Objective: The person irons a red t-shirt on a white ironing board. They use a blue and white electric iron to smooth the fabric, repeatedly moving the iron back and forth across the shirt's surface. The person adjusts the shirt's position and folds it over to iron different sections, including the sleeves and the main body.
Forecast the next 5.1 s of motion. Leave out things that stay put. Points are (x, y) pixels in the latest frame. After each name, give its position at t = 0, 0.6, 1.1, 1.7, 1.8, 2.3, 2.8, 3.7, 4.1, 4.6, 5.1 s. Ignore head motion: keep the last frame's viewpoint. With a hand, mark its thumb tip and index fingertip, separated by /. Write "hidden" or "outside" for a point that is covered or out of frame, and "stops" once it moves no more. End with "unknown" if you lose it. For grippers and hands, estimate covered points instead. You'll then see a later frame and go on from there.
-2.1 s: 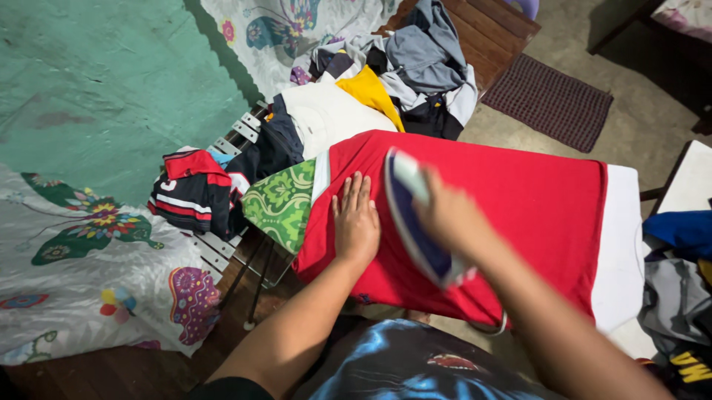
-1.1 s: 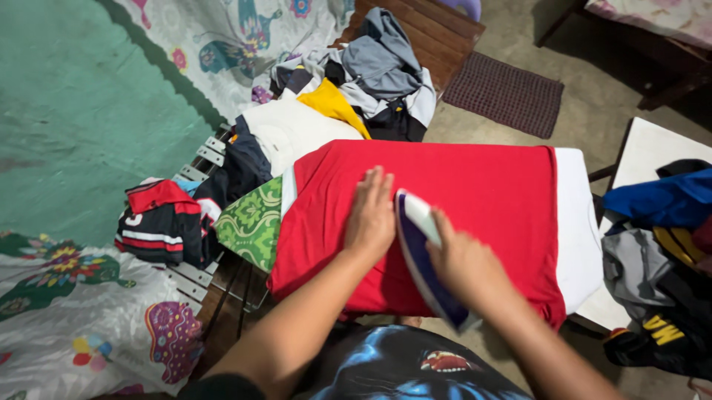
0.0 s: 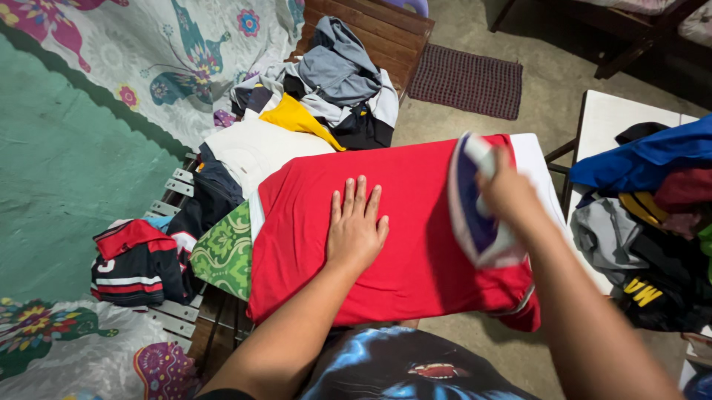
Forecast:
purple and white electric iron: (482, 203) (504, 183) (423, 228) (369, 254) (370, 225) (356, 263) (407, 188) (465, 250) (505, 230) (590, 245) (537, 230)
red t-shirt: (395, 231) (395, 231) (395, 231) (395, 231) (395, 231) (395, 231) (395, 231) (395, 231) (395, 231) (378, 233) (378, 245)
left hand: (385, 218)/(375, 185) (384, 219)/(375, 186) (370, 223)/(357, 190) (322, 221)/(312, 194) (321, 222)/(311, 195) (313, 222)/(309, 193) (343, 228)/(330, 198) (394, 227)/(393, 192) (403, 234)/(401, 199) (499, 259)/(511, 249) (432, 179)/(428, 175)
right hand: (478, 175)/(496, 151) (504, 148)/(523, 127) (416, 204)/(426, 173) (361, 236)/(362, 199) (363, 204)/(367, 175) (352, 248)/(353, 210) (398, 156)/(410, 130) (464, 231)/(482, 202) (505, 196)/(525, 173) (585, 219)/(600, 192) (523, 204)/(533, 174)

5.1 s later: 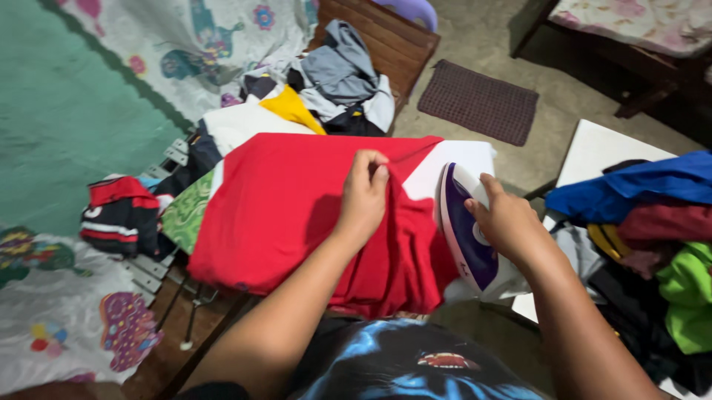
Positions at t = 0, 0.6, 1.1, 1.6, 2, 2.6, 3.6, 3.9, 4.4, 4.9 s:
purple and white electric iron: (476, 231) (453, 212) stops
red t-shirt: (317, 222) (333, 220) (331, 224) (323, 218) (322, 212) (320, 202) (313, 203) (316, 196) (316, 194) (312, 188)
left hand: (382, 168)/(379, 163) (304, 195)/(297, 184) (215, 216)/(209, 215) (213, 198)/(223, 197) (191, 180)/(214, 170) (233, 179)/(247, 171) (209, 179)/(230, 185) (222, 188)/(227, 176) (228, 211)/(215, 194) (247, 231)/(237, 246)
right hand: (468, 204)/(487, 178) (396, 231)/(406, 220) (398, 198)/(402, 216) (418, 161)/(411, 150) (433, 136)/(426, 131) (380, 181)/(391, 189) (396, 164)/(392, 167) (390, 171)/(399, 146) (399, 214)/(425, 190) (352, 247)/(348, 232)

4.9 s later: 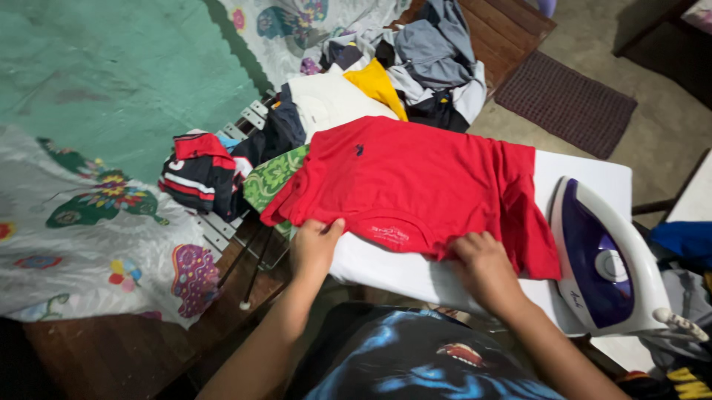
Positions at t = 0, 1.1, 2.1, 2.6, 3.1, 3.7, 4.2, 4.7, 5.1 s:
purple and white electric iron: (607, 260) (607, 260) outside outside outside (683, 272) (521, 252) (470, 256) (449, 201)
red t-shirt: (414, 191) (405, 202) (422, 194) (444, 198) (446, 205) (443, 201) (434, 198) stops
left hand: (342, 222)/(327, 234) (379, 232)/(378, 216) (521, 231)/(531, 224) (613, 194)/(607, 187) (594, 268)/(595, 263) (517, 298)/(512, 291) (420, 236)/(412, 196) (418, 239)/(405, 195) (394, 227)/(379, 189)
right hand: (452, 263)/(451, 247) (517, 233)/(523, 225) (668, 276)/(689, 263) (698, 278)/outside outside (630, 254)/(657, 234) (501, 231)/(526, 226) (458, 246)/(479, 227) (431, 180)/(452, 171)

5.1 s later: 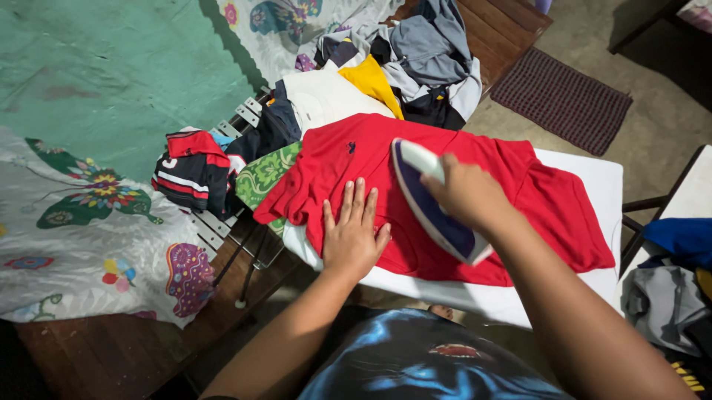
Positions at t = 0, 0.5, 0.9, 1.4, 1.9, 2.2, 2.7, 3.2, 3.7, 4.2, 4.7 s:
purple and white electric iron: (438, 202) (427, 212) (429, 263) (426, 266) (442, 270) (477, 239) (503, 259) (516, 237) (575, 228) (568, 273) (581, 248)
left hand: (387, 227)/(372, 188) (384, 226)/(369, 189) (359, 218)/(355, 194) (353, 216)/(352, 197) (359, 218)/(359, 189) (428, 207)/(430, 176) (444, 211)/(436, 173) (446, 213)/(439, 177) (511, 228)/(515, 194) (513, 230)/(515, 195) (506, 262)/(508, 253)
right hand: (423, 180)/(445, 170) (412, 192)/(433, 177) (417, 251)/(435, 231) (412, 251)/(430, 230) (434, 255)/(452, 238) (466, 217)/(491, 207) (497, 240)/(523, 231) (514, 216)/(538, 214) (581, 199)/(606, 205) (570, 246)/(595, 249) (591, 215)/(611, 221)

